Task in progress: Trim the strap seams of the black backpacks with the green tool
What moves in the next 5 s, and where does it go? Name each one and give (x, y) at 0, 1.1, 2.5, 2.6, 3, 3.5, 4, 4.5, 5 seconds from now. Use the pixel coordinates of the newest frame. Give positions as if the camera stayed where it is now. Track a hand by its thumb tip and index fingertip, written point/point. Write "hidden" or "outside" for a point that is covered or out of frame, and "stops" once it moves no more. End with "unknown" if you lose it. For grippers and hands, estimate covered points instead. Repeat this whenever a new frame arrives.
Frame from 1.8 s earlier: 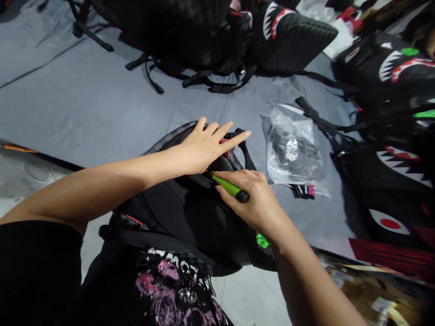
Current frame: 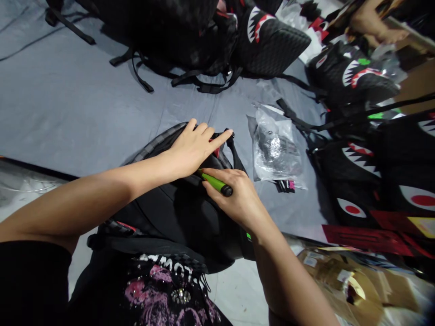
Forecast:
green pen-shaped tool: (216, 184) (219, 184) (220, 184) (216, 183) (220, 185) (197, 210) (191, 196) (197, 192) (192, 185)
black backpack with green stickers: (178, 204) (180, 204) (182, 203) (180, 202) (183, 206) (191, 221) (194, 224) (197, 219) (195, 216)
left hand: (205, 153)/(231, 131) (205, 154)/(230, 131) (205, 153)/(228, 132) (205, 152)/(227, 131) (197, 155)/(222, 126) (163, 163)/(197, 123) (160, 170)/(197, 120) (162, 159)/(190, 118) (164, 155)/(176, 115)
right hand: (206, 181)/(201, 173) (206, 182)/(203, 173) (206, 182)/(201, 173) (207, 181)/(201, 172) (209, 184)/(202, 175) (187, 209)/(178, 198) (181, 198)/(177, 186) (188, 191)/(185, 180) (184, 183)/(179, 175)

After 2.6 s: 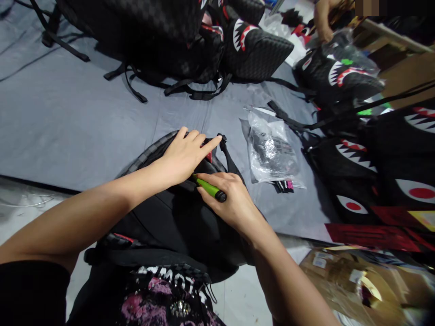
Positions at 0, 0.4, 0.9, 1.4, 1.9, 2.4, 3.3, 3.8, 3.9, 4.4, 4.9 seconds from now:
green pen-shaped tool: (211, 189) (215, 191) (192, 218) (186, 204) (192, 199) (187, 193) (177, 187) (177, 188) (179, 190) stops
black backpack with green stickers: (177, 210) (180, 214) (189, 229) (192, 232) (195, 227) (193, 224) (179, 219) stops
left hand: (198, 159)/(219, 138) (191, 162)/(213, 133) (157, 173)/(188, 132) (155, 179)/(187, 129) (157, 168)/(181, 127) (159, 164)/(168, 125) (156, 160)/(167, 127) stops
right hand: (202, 187)/(196, 179) (204, 191)/(197, 182) (181, 219)/(173, 207) (176, 207)/(171, 195) (183, 199)/(179, 188) (178, 192)/(173, 183) (169, 187)/(163, 179) (168, 187)/(164, 179) (171, 186)/(167, 178) (170, 187)/(165, 179) (175, 190)/(167, 179)

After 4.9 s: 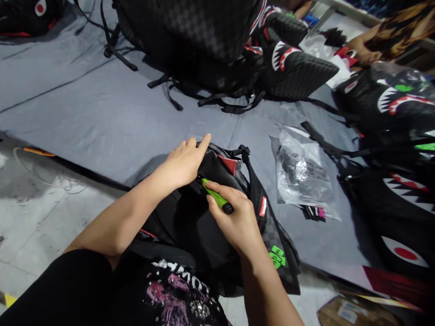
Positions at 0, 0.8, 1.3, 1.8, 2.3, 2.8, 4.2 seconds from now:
green pen-shaped tool: (217, 197) (214, 194) (214, 194) (214, 194) (345, 237) hidden hidden
black backpack with green stickers: (207, 225) (207, 221) (205, 223) (206, 222) (202, 215) (205, 217) (222, 271)
single black and pink label: hidden hidden hidden hidden hidden (323, 212) (256, 229)
left hand: (191, 164)/(208, 135) (190, 164)/(207, 135) (191, 165)/(206, 134) (191, 165)/(206, 134) (193, 163)/(204, 132) (193, 162)/(202, 132) (235, 219)/(234, 222)
right hand: (211, 195)/(204, 184) (208, 194)/(202, 183) (206, 193)/(201, 182) (208, 193)/(202, 182) (320, 219)/(309, 204) (314, 216)/(323, 210) (293, 261)/(305, 252)

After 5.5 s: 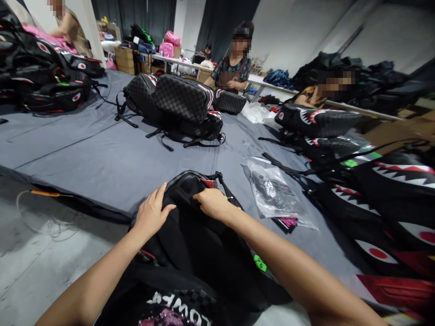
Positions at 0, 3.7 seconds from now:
clear plastic bag of black parts: (273, 191) (278, 182)
left hand: (171, 204)/(165, 185) (301, 218)/(306, 214)
right hand: (202, 203)/(195, 204) (397, 256)/(400, 257)

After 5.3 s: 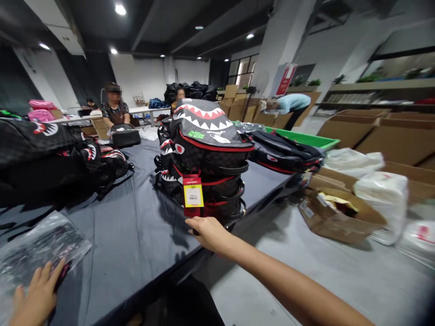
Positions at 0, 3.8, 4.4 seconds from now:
black backpack with green stickers: hidden outside (113, 274)
clear plastic bag of black parts: (37, 258) outside outside
pile of black and pink labels: (61, 271) outside outside
right hand: (192, 233)/(186, 226) outside (111, 244)/(110, 233)

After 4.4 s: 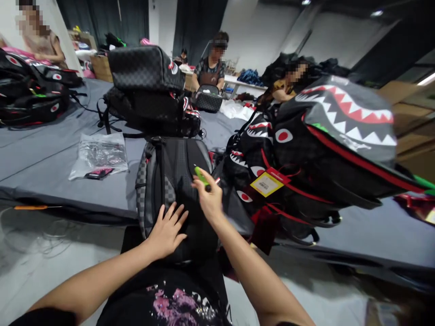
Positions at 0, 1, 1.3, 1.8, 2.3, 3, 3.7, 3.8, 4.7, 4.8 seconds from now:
green pen-shaped tool: (203, 178) (234, 207) (241, 212) (240, 207) (237, 205) (235, 199) (235, 195) stops
black backpack with green stickers: (177, 197) (186, 195) (186, 192) (184, 188) (186, 183) (187, 182) (189, 184) (189, 184) (186, 188) (185, 193)
left hand: (185, 233)/(190, 212) (226, 200)/(215, 194) (222, 184)/(209, 179) (221, 187)/(208, 179) (221, 192)/(210, 189) stops
right hand: (195, 179)/(193, 171) (226, 207)/(232, 201) (234, 207)/(235, 203) (227, 196)/(225, 200) (225, 193)/(221, 199) (224, 191)/(220, 197) stops

